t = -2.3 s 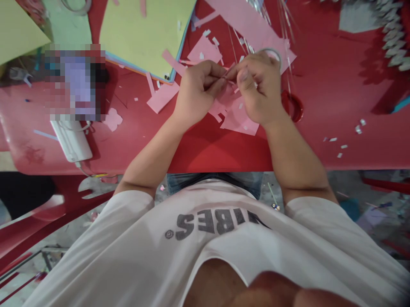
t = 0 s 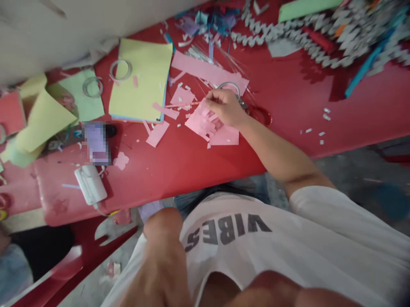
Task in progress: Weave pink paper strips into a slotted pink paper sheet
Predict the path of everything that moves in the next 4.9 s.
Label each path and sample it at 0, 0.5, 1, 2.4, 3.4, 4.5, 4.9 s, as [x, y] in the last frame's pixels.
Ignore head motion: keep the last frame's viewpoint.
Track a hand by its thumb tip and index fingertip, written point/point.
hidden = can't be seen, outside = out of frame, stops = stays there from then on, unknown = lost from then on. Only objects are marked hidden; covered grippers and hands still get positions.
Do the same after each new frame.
slotted pink paper sheet with woven strips: [204, 121] [203, 120] [203, 117] [187, 126] [190, 127] stops
right hand: [202, 102]/[206, 109] [203, 103]/[207, 108] [203, 105]/[205, 110] [198, 111]/[199, 111] [196, 120]/[198, 119] [194, 123]/[198, 123] [192, 126]/[198, 124]

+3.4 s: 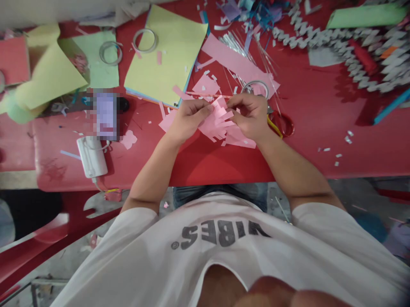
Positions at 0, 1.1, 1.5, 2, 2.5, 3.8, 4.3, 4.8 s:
slotted pink paper sheet with woven strips: [217, 118] [217, 115] [218, 117] [218, 117] [219, 117] [219, 119] [217, 118] [213, 108]
left hand: [216, 106]/[205, 120] [217, 109]/[209, 121] [219, 110]/[214, 121] [219, 112]/[215, 120] [221, 114]/[220, 116] [222, 118]/[224, 109] [214, 106]/[213, 108] [208, 113]/[217, 107]
right hand: [226, 111]/[227, 111] [222, 113]/[225, 115] [220, 117]/[225, 117] [225, 118]/[225, 120] [222, 119]/[225, 119] [228, 113]/[229, 119] [232, 107]/[226, 119] [223, 113]/[229, 105]

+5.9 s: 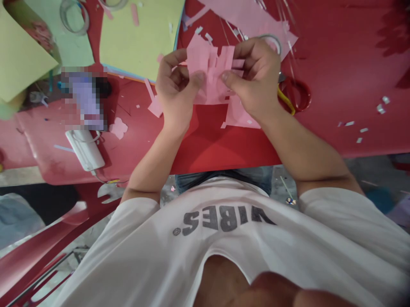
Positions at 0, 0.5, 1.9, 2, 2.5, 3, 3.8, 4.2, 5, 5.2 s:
slotted pink paper sheet with woven strips: [210, 75] [211, 79] [204, 90] [204, 90] [208, 91] [211, 90] [208, 91] [208, 96] stops
white tape roll: [265, 54] [265, 54] [265, 54] [265, 54] [265, 54] [265, 54] [265, 54] [261, 56] [236, 59] [233, 62]
left hand: [205, 72]/[188, 55] [212, 81]/[196, 59] [213, 82]/[211, 78] [212, 82]/[210, 75] [212, 82]/[209, 81] [217, 84]/[210, 78] [210, 88]/[203, 69] [183, 64]/[180, 57] [215, 90]/[211, 56] [211, 87]/[209, 65]
right hand: [223, 78]/[232, 62] [220, 82]/[229, 60] [221, 86]/[221, 71] [226, 81]/[231, 45] [227, 86]/[228, 53] [227, 86]/[226, 54] [241, 61]/[234, 53] [254, 77]/[258, 65] [227, 88]/[228, 86] [225, 93]/[228, 91]

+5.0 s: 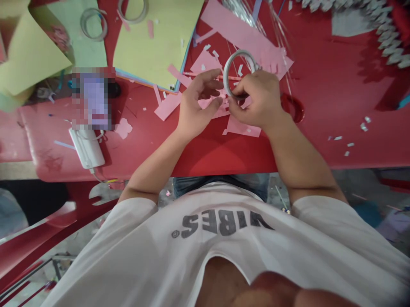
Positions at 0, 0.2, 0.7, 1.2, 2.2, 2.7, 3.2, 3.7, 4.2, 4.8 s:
white tape roll: [241, 75] [238, 77] [232, 80] [251, 61] [245, 71] [242, 75] [248, 78] [274, 74] [286, 73] [286, 73]
small piece of white tape: hidden hidden hidden hidden hidden hidden hidden [199, 76] [243, 84] [244, 85]
left hand: [221, 99]/[220, 70] [218, 97]/[217, 77] [219, 93]/[218, 100] [222, 102]/[221, 114] [223, 102]/[223, 75] [220, 98]/[219, 84] [182, 70]/[189, 84] [204, 79]/[202, 76] [231, 120]/[240, 89] [232, 119]/[244, 86]
right hand: [231, 99]/[232, 97] [229, 102]/[232, 102] [224, 109]/[223, 106] [235, 94]/[240, 93] [229, 101]/[233, 99] [227, 102]/[235, 104] [225, 103]/[238, 106] [253, 73]/[268, 77] [238, 92]/[246, 97] [248, 98]/[254, 92]

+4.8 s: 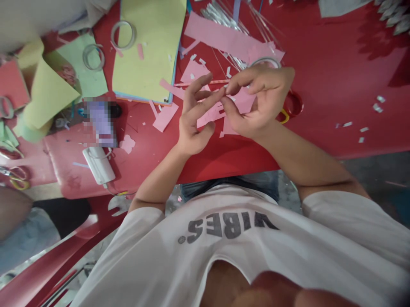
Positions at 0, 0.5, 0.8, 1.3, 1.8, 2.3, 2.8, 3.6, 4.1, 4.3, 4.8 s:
small piece of white tape: [225, 91] [229, 88] [230, 88] [218, 79] [213, 78] [221, 85] [222, 88] [221, 89] [221, 93] [220, 93] [213, 86]
left hand: [219, 125]/[224, 93] [225, 127]/[225, 95] [226, 127]/[226, 94] [217, 113]/[215, 81] [191, 110]/[215, 79] [197, 108]/[222, 84] [205, 112]/[222, 86] [212, 119]/[222, 86] [212, 112]/[221, 88] [212, 114]/[219, 91] [197, 109]/[213, 88]
right hand: [230, 103]/[238, 95] [221, 106]/[240, 103] [230, 102]/[244, 103] [221, 104]/[229, 105] [219, 101]/[220, 96] [223, 94]/[218, 93] [229, 89]/[226, 94] [227, 93]/[223, 96] [225, 91]/[228, 93] [225, 90]/[227, 93] [223, 88]/[226, 87]

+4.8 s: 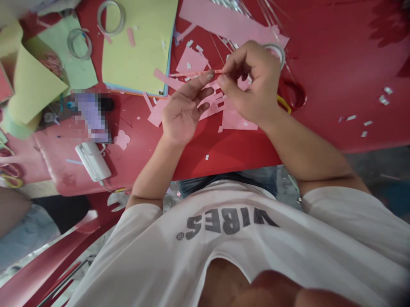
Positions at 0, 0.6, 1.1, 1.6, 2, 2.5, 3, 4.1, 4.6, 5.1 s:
slotted pink paper sheet with woven strips: [213, 101] [213, 101] [213, 101] [213, 101] [200, 99] [204, 101] [203, 103] [203, 108] [203, 107] [205, 104]
small piece of white tape: [211, 75] [215, 75] [222, 77] [225, 64] [218, 70] [220, 94] [217, 104] hidden hidden hidden
left hand: [193, 101]/[210, 78] [191, 99]/[216, 76] [196, 100]/[220, 82] [183, 92]/[171, 72] [195, 109]/[182, 68] [202, 93]/[193, 73] [202, 93]/[194, 74] [208, 97]/[199, 78] [206, 95]/[203, 80] [210, 106]/[205, 81]
right hand: [222, 78]/[225, 77] [219, 85]/[213, 83] [227, 84]/[224, 87] [231, 64]/[224, 70] [221, 70]/[214, 72] [222, 97]/[214, 94] [217, 103]/[205, 89] [216, 92]/[212, 89] [214, 97]/[213, 93] [216, 101]/[213, 88]

